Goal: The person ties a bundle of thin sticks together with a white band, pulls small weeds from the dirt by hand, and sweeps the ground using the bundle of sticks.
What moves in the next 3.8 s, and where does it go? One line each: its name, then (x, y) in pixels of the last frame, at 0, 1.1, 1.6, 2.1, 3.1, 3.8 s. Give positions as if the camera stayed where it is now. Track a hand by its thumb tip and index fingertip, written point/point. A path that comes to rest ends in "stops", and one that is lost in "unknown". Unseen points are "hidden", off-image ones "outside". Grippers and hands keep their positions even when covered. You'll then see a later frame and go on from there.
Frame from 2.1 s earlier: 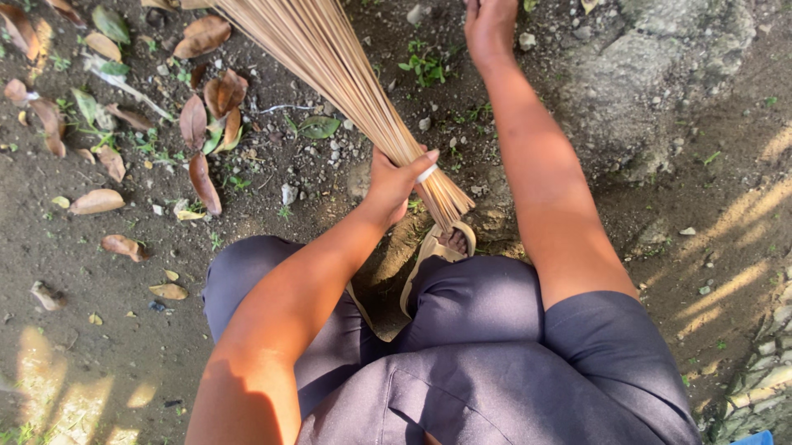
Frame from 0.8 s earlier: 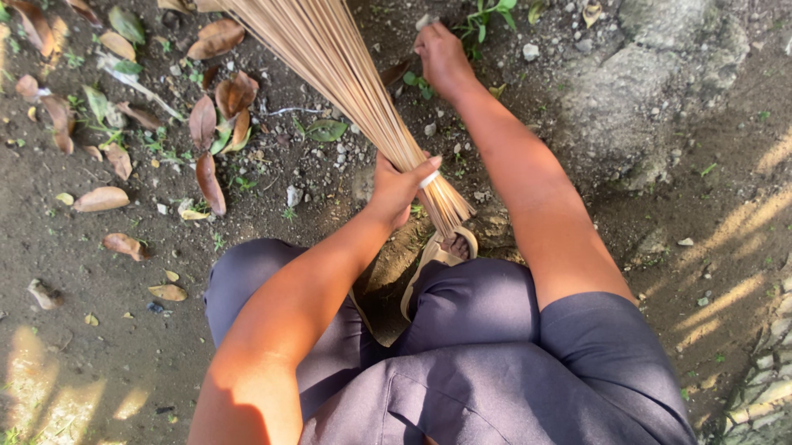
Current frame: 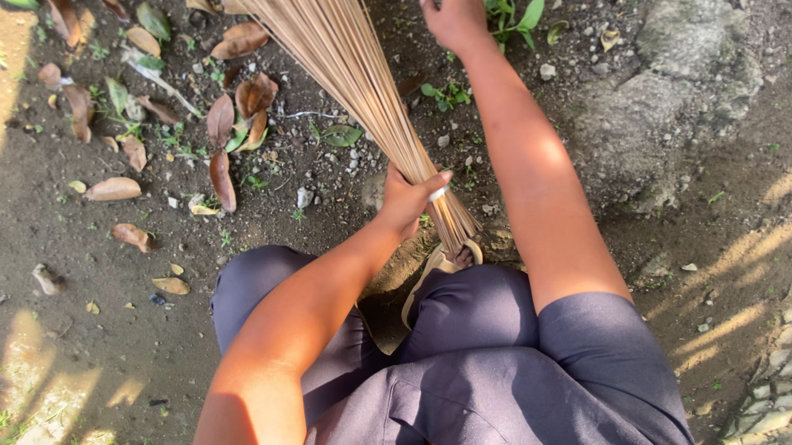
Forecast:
stick broom with white band: (369, 96) (367, 102) (366, 102) (369, 105) (356, 113) (352, 125)
left hand: (447, 176)/(419, 157) (446, 178)/(416, 159) (445, 179)/(416, 159) (440, 181)/(412, 159) (420, 193)/(391, 173) (413, 201)/(385, 178)
right hand: (422, 3)/outside (420, 24)/(416, 12) (423, 30)/(413, 15) (433, 26)/(435, 20) (410, 74)/(396, 60) (407, 105)/(403, 96)

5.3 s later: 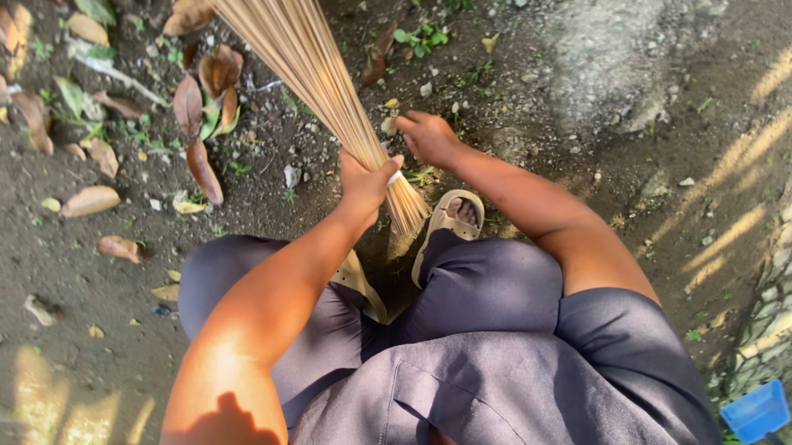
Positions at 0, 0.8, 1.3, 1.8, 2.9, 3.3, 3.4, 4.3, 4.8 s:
stick broom with white band: (324, 87) outside outside (498, 202) outside outside outside outside outside
left hand: (398, 160)/(366, 142) (433, 113)/(416, 79) (441, 286)/(433, 257) outside outside outside outside outside outside
right hand: (404, 132)/(398, 122) (518, 154)/(509, 83) outside/(761, 169) outside/(562, 379) outside outside outside outside outside

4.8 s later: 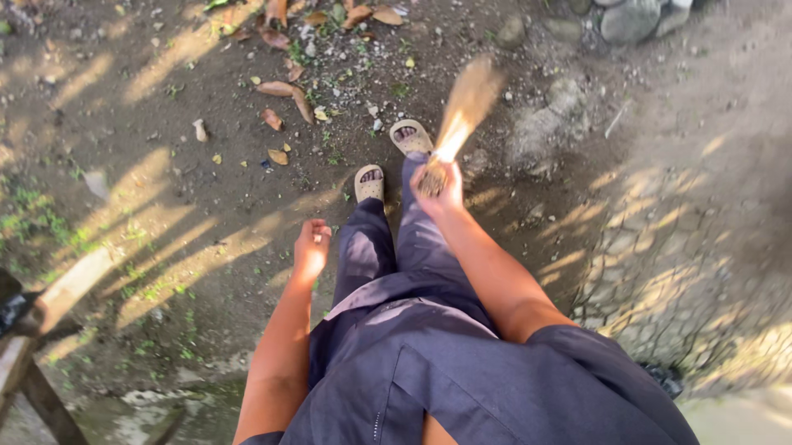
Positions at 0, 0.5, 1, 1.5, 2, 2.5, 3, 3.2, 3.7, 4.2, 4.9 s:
stick broom with white band: (460, 120) (342, 57) (305, 71) (384, 222) (299, 114) (272, 145) (285, 290) (268, 256) (196, 286) (102, 209) (18, 82)
left hand: (328, 230)/(322, 223) (356, 196)/(348, 189) (375, 223)/(365, 220) (384, 250)/(375, 249) (401, 267)/(391, 267) (382, 271)/(371, 271) (338, 280)/(326, 282) (330, 292)/(318, 294) (329, 297)/(318, 299) (307, 297)/(298, 301) (182, 232)/(173, 232)
right hand: (441, 161)/(427, 159) (418, 114)/(396, 124) (375, 94)/(366, 112) (407, 204)/(417, 216) (363, 157)/(365, 159) (321, 152)/(328, 157) (320, 264)/(330, 276) (277, 229)/(289, 236) (257, 288)/(266, 294) (146, 214)/(163, 220) (101, 115)/(115, 117)

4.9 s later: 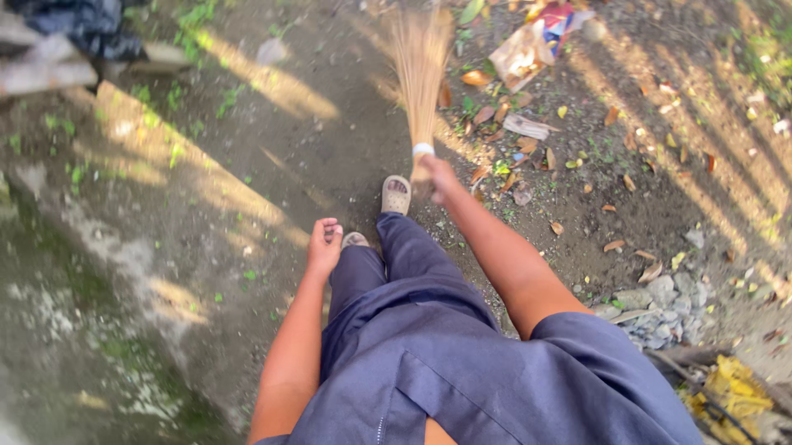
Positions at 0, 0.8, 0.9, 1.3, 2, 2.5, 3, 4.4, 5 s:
stick broom with white band: (421, 99) (522, 99) (515, 135) (499, 262) (552, 261) (586, 137) (577, 197) (506, 150) (510, 88)
left hand: (341, 230)/(336, 221) (443, 131)/(442, 134) (441, 133)/(439, 135) (462, 126)/(458, 127) (499, 146)/(495, 145) (511, 153)/(507, 151) (507, 146)/(501, 144) (469, 7)/(467, 14) (478, 9)/(480, 7)
right hand: (420, 161)/(416, 161) (462, 170)/(448, 156) (454, 187)/(451, 182) (478, 242)/(472, 243) (520, 257)/(518, 254) (545, 208)/(541, 193) (550, 205)/(539, 197) (455, 133)/(458, 147) (436, 125)/(444, 131)

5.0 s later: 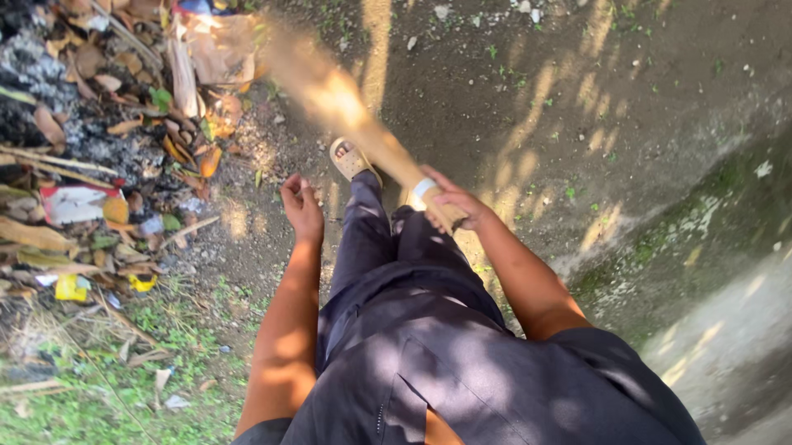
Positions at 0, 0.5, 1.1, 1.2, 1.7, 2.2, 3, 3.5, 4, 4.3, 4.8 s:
stick broom with white band: (353, 121) (347, 130) (397, 13) (409, 5) outside outside outside outside outside outside outside
left hand: (306, 183)/(299, 176) (342, 171)/(338, 164) (331, 145)/(335, 142) (336, 135)/(339, 133) (385, 44)/(386, 43) outside outside outside outside outside outside
right hand: (436, 198)/(425, 167) (422, 176)/(409, 161) (457, 104)/(454, 76) (469, 110)/(469, 71) (478, 69)/(488, 28) outside outside outside outside outside outside

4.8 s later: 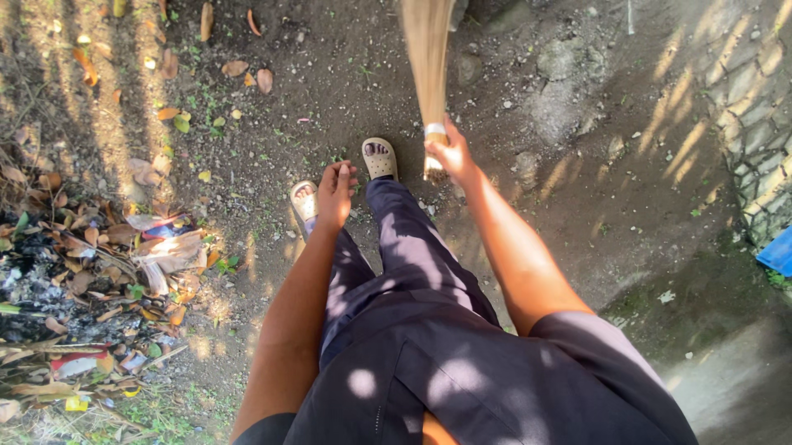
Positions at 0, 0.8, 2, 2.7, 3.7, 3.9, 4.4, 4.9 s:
stick broom with white band: (429, 72) (358, 55) (324, 25) outside outside outside (186, 4) (110, 114)
left hand: (345, 170)/(349, 166) (329, 127)/(335, 125) (335, 73)/(338, 74) (351, 87)/(353, 84) (264, 99)/(267, 96) (258, 109)/(263, 106) (234, 148)/(238, 142) (230, 192)/(233, 184)
right hand: (431, 140)/(447, 111) (399, 113)/(389, 100) (432, 99)/(422, 74) (398, 16)/outside outside outside (205, 54)/(212, 62) (174, 109)/(186, 124)

